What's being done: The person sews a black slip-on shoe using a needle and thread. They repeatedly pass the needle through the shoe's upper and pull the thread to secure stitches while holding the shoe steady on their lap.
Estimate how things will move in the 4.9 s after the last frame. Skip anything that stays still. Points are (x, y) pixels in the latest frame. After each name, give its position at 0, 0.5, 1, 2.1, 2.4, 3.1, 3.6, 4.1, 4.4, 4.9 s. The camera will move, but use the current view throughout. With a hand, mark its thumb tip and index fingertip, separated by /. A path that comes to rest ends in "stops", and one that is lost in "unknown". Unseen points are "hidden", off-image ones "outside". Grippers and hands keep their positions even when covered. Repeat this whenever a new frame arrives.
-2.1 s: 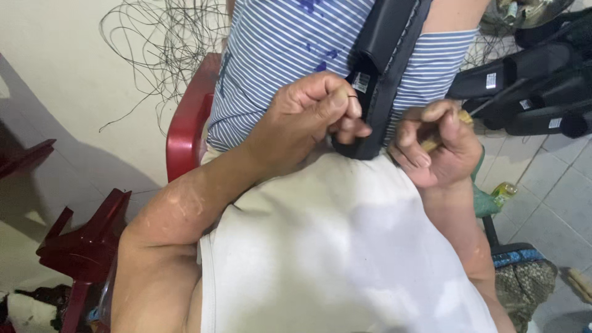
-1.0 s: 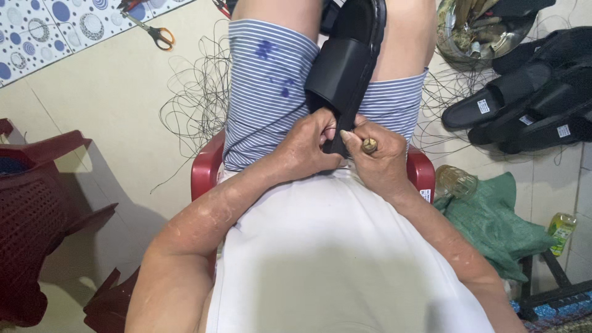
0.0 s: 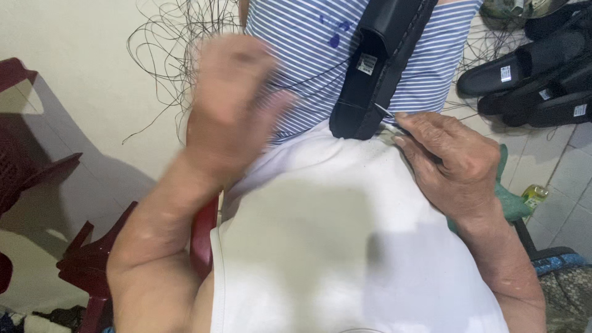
black slip-on sandal: (384, 48) (388, 48) (391, 47) (393, 46) (392, 46) (388, 33) (394, 35) stops
wooden-handled sewing awl: (411, 128) (418, 119) (423, 117) (418, 115) (405, 112) (411, 113) (454, 163) (469, 145) (478, 106) (585, 31)
black sewing thread: (310, 97) hidden hidden (360, 107) (360, 107) (363, 94) (403, 123) (406, 121) (393, 122) (349, 96)
left hand: (288, 85)/(269, 63) (369, 135)/(374, 80) (373, 138)/(377, 76) (374, 137)/(378, 77) (370, 133)/(376, 80) (360, 92)/(361, 91) (366, 92)/(374, 75) (368, 97)/(365, 104) (363, 111)/(351, 125) (321, 76)/(314, 96)
right hand: (396, 130)/(402, 116) (408, 117)/(406, 114) (423, 110)/(404, 115) (404, 107)/(403, 113) (392, 103)/(394, 113) (397, 112)/(402, 103) (431, 157)/(437, 147) (421, 152)/(422, 148) (430, 129)/(413, 112) (564, 27)/(570, 33)

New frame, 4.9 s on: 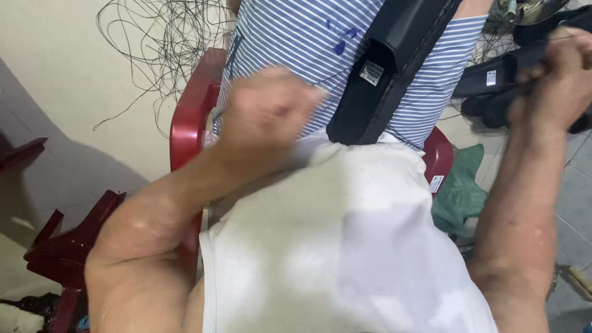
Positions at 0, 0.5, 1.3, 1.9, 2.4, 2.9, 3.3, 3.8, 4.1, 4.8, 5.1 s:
black slip-on sandal: (396, 51) (405, 58) (403, 54) (402, 55) (400, 53) stops
wooden-handled sewing awl: (569, 54) (454, 127) (475, 130) (417, 134) (427, 130) (409, 124) (411, 126) (436, 171) (439, 136) (420, 139) outside
black sewing thread: (340, 104) (412, 114) (454, 111) (366, 114) (366, 114) (364, 104) (369, 91) (404, 132) (396, 131) (377, 121) (314, 85)
left hand: (316, 92)/(308, 111) (368, 129)/(354, 134) (383, 128)/(376, 129) (358, 138)/(357, 89) (366, 135)/(383, 86) (361, 116)/(354, 117) (361, 89)/(373, 84) (362, 94)/(373, 80) (373, 107)/(364, 113) (372, 123)/(353, 142) (256, 55)/(251, 82)
right hand: (550, 47)/(555, 53) (430, 124)/(410, 107) (444, 125)/(430, 133) (408, 135)/(407, 127) (419, 120)/(412, 126) (398, 122)/(397, 111) (396, 120)/(398, 116) (414, 167)/(427, 149) (396, 140)/(400, 139) (384, 120)/(384, 113) (566, 47)/(566, 51)

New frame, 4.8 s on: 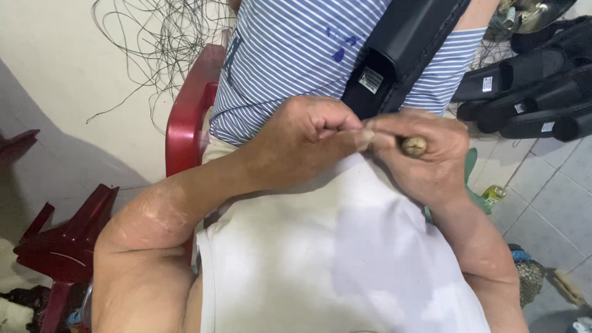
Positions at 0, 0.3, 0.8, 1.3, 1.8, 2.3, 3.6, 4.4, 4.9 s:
black slip-on sandal: (400, 57) (400, 57) (404, 62) (404, 54) (394, 60) (402, 53) (405, 43) (405, 53) (405, 44)
wooden-handled sewing awl: (414, 146) (585, 71) (453, 133) (477, 125) (418, 139) (431, 130) (443, 170) (480, 150) (535, 75)
black sewing thread: (372, 130) (311, 88) (418, 109) (455, 109) (281, 106) (364, 115) (402, 133) (439, 136) (432, 87)
left hand: (367, 133)/(348, 150) (252, 59)/(247, 85) (364, 132)/(347, 134) (382, 114)/(386, 120) (177, 46)/(157, 55) (371, 137)/(385, 91) (374, 106)/(377, 105) (363, 117)/(351, 130) (353, 93)/(333, 121)
right hand: (379, 127)/(380, 120) (560, 55)/(561, 60) (431, 128)/(409, 107) (433, 118)/(434, 136) (406, 141)/(412, 127) (421, 127)/(411, 126) (422, 155)/(426, 144) (435, 157)/(419, 136) (488, 58)/(492, 61)

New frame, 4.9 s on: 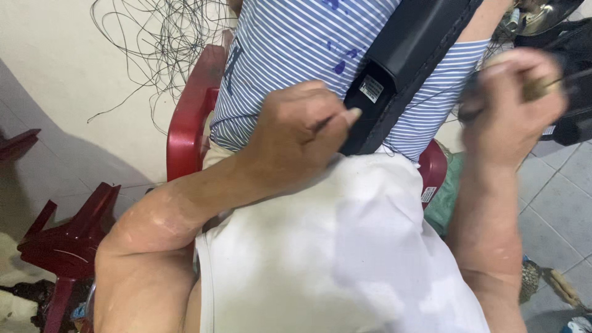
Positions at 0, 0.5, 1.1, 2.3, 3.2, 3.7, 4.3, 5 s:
wooden-handled sewing awl: (535, 89) (473, 147) (476, 141) (430, 136) (419, 129) (454, 180) (461, 176) (560, 80)
black sewing thread: (430, 100) (415, 118) (497, 168) hidden (378, 103) (413, 135) (409, 149) (448, 102)
left hand: (350, 110)/(330, 135) (344, 143)/(350, 96) (377, 120)/(382, 129) (382, 147)/(390, 99) (369, 103)/(375, 101) (379, 108)/(380, 105) (378, 110)/(372, 121) (357, 98)/(340, 122)
right hand: (488, 69)/(492, 73) (447, 127)/(440, 118) (436, 132)/(433, 151) (425, 132)/(410, 131) (405, 129)/(404, 116) (434, 172)/(435, 162) (412, 175)/(410, 170) (506, 64)/(510, 67)

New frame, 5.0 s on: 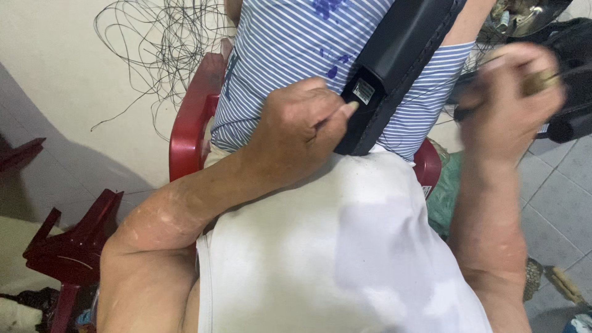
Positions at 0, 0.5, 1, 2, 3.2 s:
wooden-handled sewing awl: (538, 81) (477, 146) (465, 111) (422, 135) (409, 125)
black sewing thread: (430, 104) (413, 114) (409, 107) (263, 74) (367, 94)
left hand: (344, 102)/(330, 125) (345, 132)/(347, 93) (351, 107)/(342, 129) (374, 144)/(371, 94) (360, 125)/(372, 104)
right hand: (488, 67)/(491, 70) (454, 119)/(440, 120) (433, 114)/(432, 133) (412, 135)/(410, 128) (396, 125)/(398, 114)

